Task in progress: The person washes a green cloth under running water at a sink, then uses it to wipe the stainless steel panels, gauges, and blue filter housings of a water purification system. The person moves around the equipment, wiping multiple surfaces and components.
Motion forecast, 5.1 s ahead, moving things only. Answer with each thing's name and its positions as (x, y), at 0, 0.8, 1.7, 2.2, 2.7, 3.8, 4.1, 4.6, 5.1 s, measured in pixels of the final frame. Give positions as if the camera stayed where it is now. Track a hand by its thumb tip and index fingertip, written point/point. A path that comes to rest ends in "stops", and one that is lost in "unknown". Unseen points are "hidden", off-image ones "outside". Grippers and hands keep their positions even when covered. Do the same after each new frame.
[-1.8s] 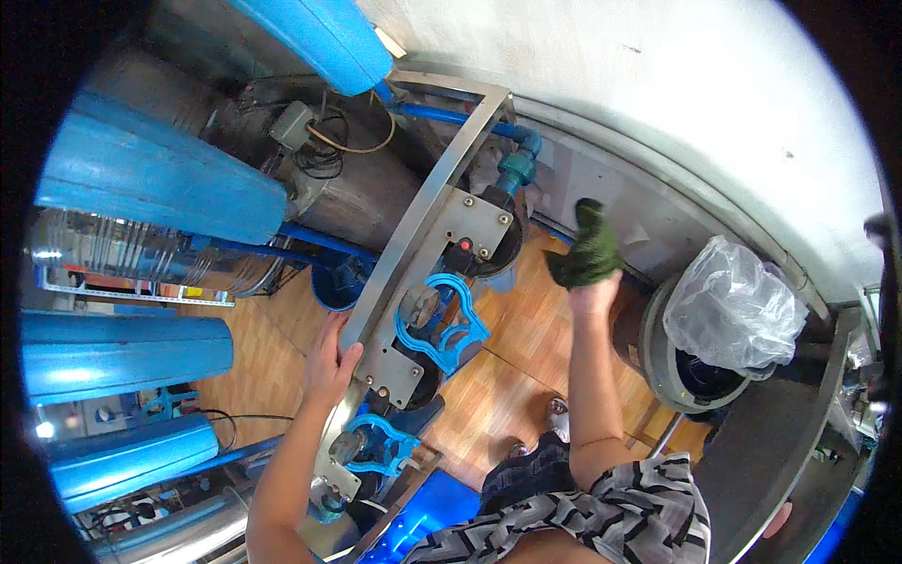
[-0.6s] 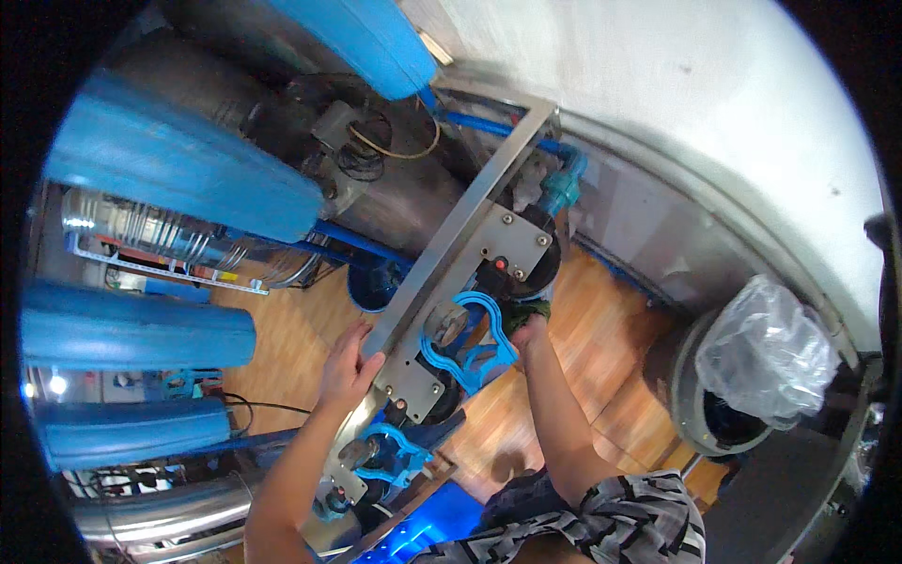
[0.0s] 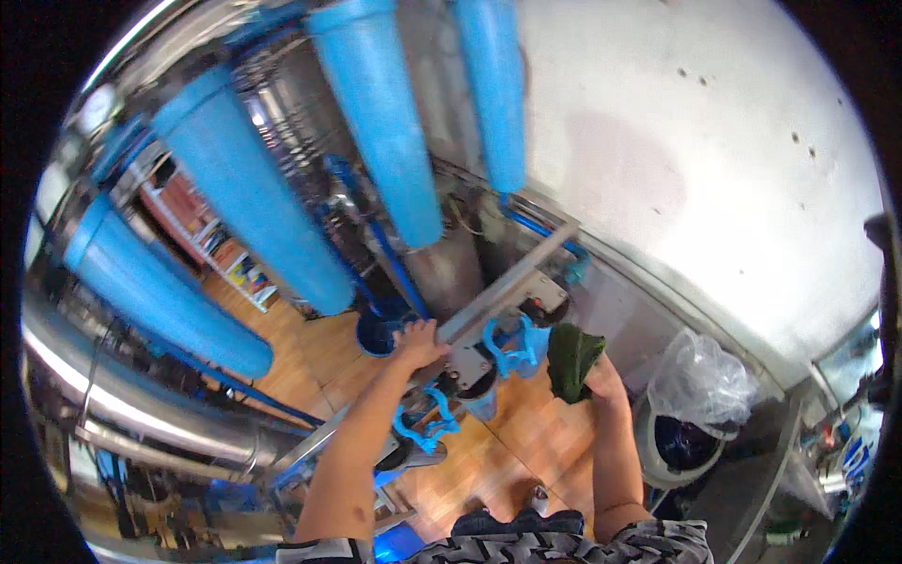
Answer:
green cloth: (571, 361) (96, 221) (132, 274) (139, 291) (228, 323) (267, 368) (168, 275) (153, 325) (202, 111)
left hand: (449, 345)/(433, 321) (363, 470)/(362, 460) (386, 494)/(377, 486) (390, 502)/(381, 495) (392, 506)/(384, 497) (382, 517)/(376, 510) (379, 519)/(372, 512) (376, 520)/(369, 512) (389, 504)/(380, 494)
right hand: (563, 366)/(558, 344) (112, 286)/(91, 279) (156, 316)/(149, 305) (161, 289)/(145, 293) (224, 337)/(226, 303) (253, 341)/(261, 338) (160, 292)/(183, 258) (176, 328)/(157, 323) (200, 174)/(190, 154)

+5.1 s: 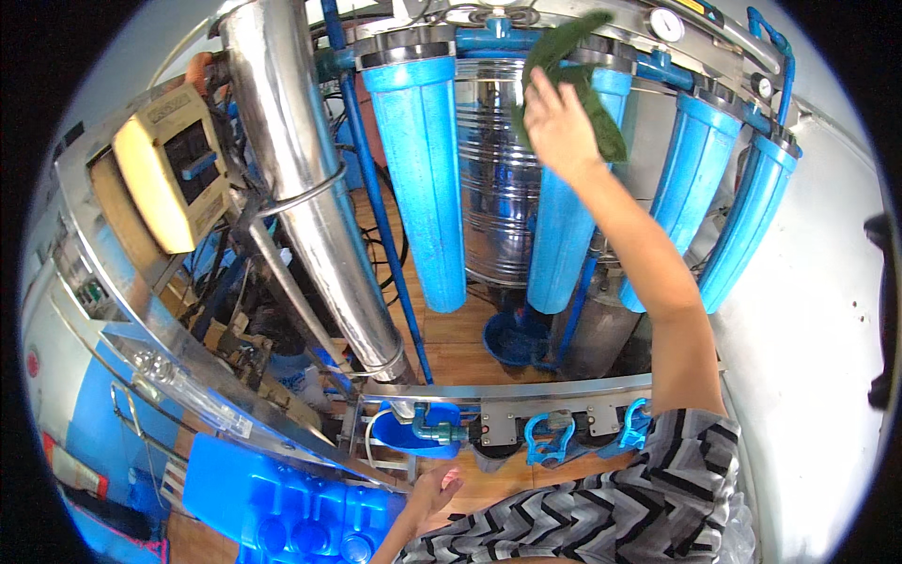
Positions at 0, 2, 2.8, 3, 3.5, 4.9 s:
green cloth: (572, 82) (542, 41) (473, 64) (406, 56) (489, 4) (508, 78)
left hand: (460, 481)/(455, 469) (477, 471)/(472, 458) (472, 466)/(468, 452) (471, 467)/(464, 454) (473, 468)/(467, 455) (501, 456)/(497, 444)
right hand: (538, 126)/(536, 103) (530, 8)/(544, 10) (470, 91)/(457, 57) (397, 98)/(383, 81) (493, 27)/(495, 19) (530, 49)/(524, 28)

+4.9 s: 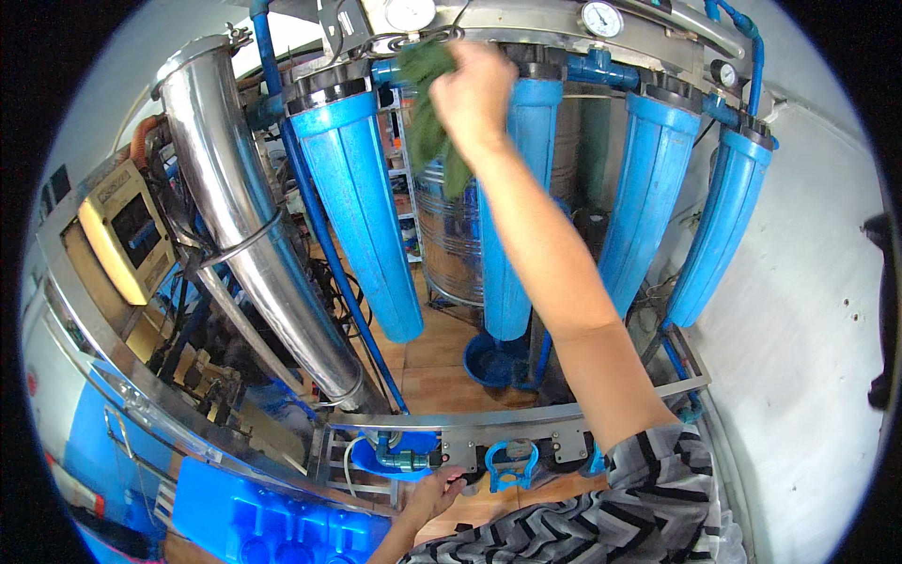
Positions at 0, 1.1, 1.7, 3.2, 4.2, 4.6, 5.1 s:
green cloth: (427, 106) (609, 51) (615, 57) (681, 134) (712, 167) (733, 158) (724, 166)
left hand: (463, 484)/(460, 471) (448, 483)/(446, 469) (461, 477)/(462, 466) (504, 464)/(504, 453) (519, 451)/(517, 440) stops
right hand: (447, 71)/(439, 50) (615, 30)/(615, 3) (580, 48)/(552, 24) (697, 83)/(698, 73) (725, 108)/(726, 98) (724, 92)/(743, 103) (735, 132)/(752, 125)

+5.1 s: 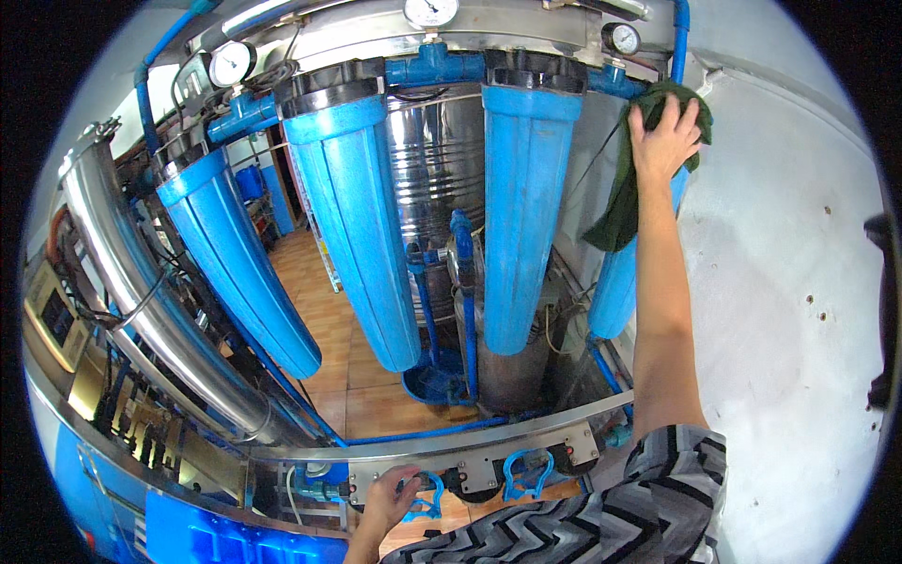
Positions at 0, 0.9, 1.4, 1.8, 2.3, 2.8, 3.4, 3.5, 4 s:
green cloth: (637, 152) (617, 156) (539, 313) (517, 183) (526, 331) (472, 276) (477, 211) (481, 235) (494, 335)
left hand: (417, 483)/(416, 471) (412, 487)/(414, 477) (415, 489)/(418, 480) (413, 487)/(415, 476) (413, 491)/(414, 476) (427, 497)/(427, 485) (426, 513)/(426, 500) (429, 514)/(430, 500) (418, 510)/(419, 498)
right hand: (650, 110)/(671, 98) (594, 88)/(611, 77) (542, 305)/(549, 294) (501, 160)/(486, 138) (483, 316)/(484, 311) (471, 227)/(483, 205) (463, 169)/(473, 158) (467, 165)/(476, 151) (510, 346)/(501, 338)

